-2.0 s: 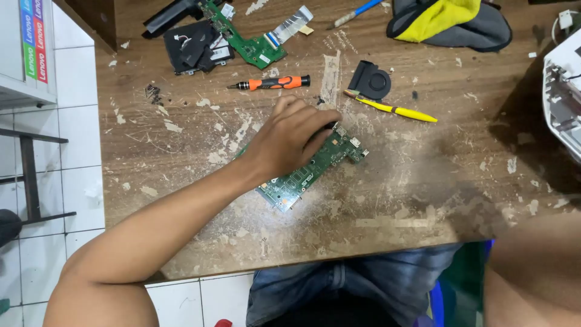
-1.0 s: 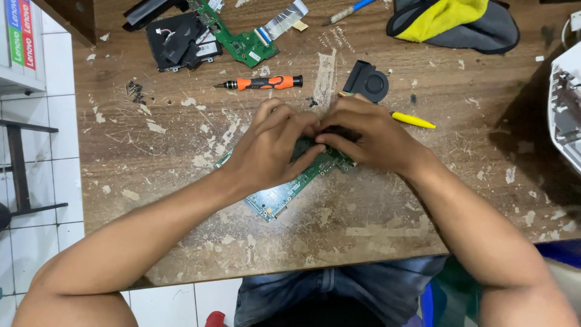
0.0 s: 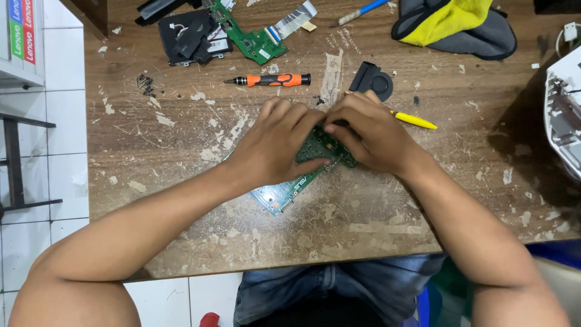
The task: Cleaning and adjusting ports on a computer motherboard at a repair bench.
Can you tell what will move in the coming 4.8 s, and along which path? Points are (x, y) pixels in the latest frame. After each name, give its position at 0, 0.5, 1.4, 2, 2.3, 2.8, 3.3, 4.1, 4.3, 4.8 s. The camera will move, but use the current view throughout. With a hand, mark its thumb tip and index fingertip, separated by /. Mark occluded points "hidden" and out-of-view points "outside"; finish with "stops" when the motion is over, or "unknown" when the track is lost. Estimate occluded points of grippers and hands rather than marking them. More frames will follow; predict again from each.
small black cleaning piece: hidden (345, 116) (333, 119) (337, 112) hidden hidden hidden hidden hidden hidden
right hand: (326, 128)/(326, 125) (328, 119)/(329, 119) (321, 121)/(318, 119) (326, 115)/(323, 115) (328, 112)/(327, 114) (329, 123)/(330, 121) (324, 135)/(326, 133) (324, 136)/(324, 134) (328, 125)/(329, 122) (323, 131)/(324, 130)

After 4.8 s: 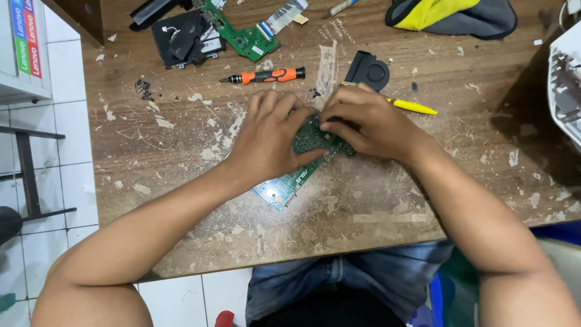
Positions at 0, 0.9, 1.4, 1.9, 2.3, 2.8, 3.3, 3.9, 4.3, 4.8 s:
right hand: (320, 124)/(321, 123) (315, 126)/(313, 125) (315, 125)/(314, 123) (316, 124)/(314, 120) (318, 124)/(317, 124) (315, 126)/(310, 125) stops

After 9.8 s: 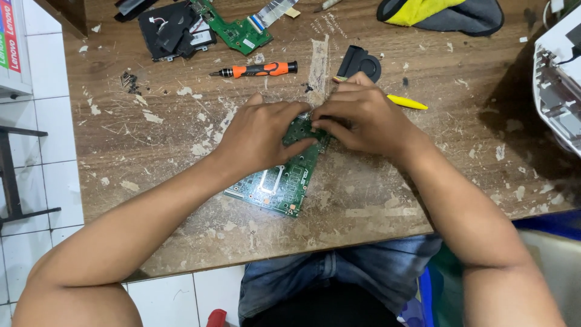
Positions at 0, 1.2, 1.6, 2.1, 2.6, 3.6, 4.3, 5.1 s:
small black cleaning piece: hidden (335, 104) (334, 106) (332, 109) (334, 115) (339, 115) (347, 107) (351, 113)
right hand: (316, 123)/(314, 121) (322, 114)/(320, 112) (321, 121)/(318, 119) (320, 118)/(318, 116) (321, 125)/(320, 124) (322, 126)/(325, 122) (333, 121)/(332, 117) (336, 126)/(335, 125)

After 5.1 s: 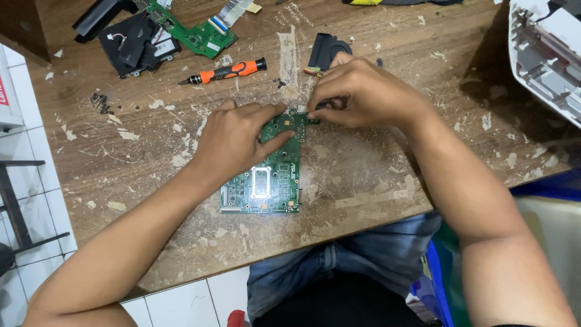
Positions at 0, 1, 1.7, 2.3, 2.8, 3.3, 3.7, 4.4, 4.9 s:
small black cleaning piece: (323, 105) (320, 108) (319, 109) (319, 111) (313, 114) (310, 112) (309, 115) (312, 108) (314, 112)
right hand: (311, 120)/(309, 120) (308, 123)/(307, 121) (306, 125)/(304, 122) (305, 127)/(305, 125) (300, 129)/(295, 128) (296, 128)/(295, 124) (297, 132)/(295, 128) (298, 120)/(299, 117) (301, 127)/(301, 125)

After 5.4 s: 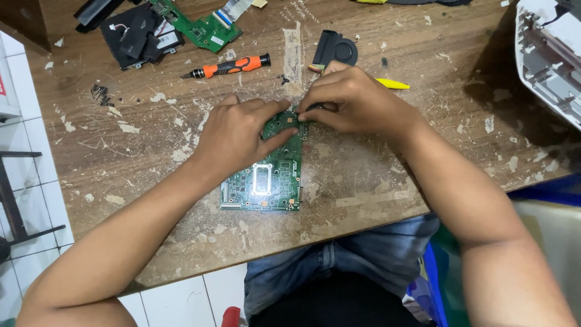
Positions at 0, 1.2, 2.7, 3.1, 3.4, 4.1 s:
small black cleaning piece: (315, 107) (324, 106) (320, 114) (319, 114) (323, 103) (323, 98)
right hand: (300, 119)/(301, 116) (315, 123)/(309, 121) (311, 127)/(304, 128) (308, 130)/(304, 127) (311, 119)/(309, 116) (308, 117)/(308, 113)

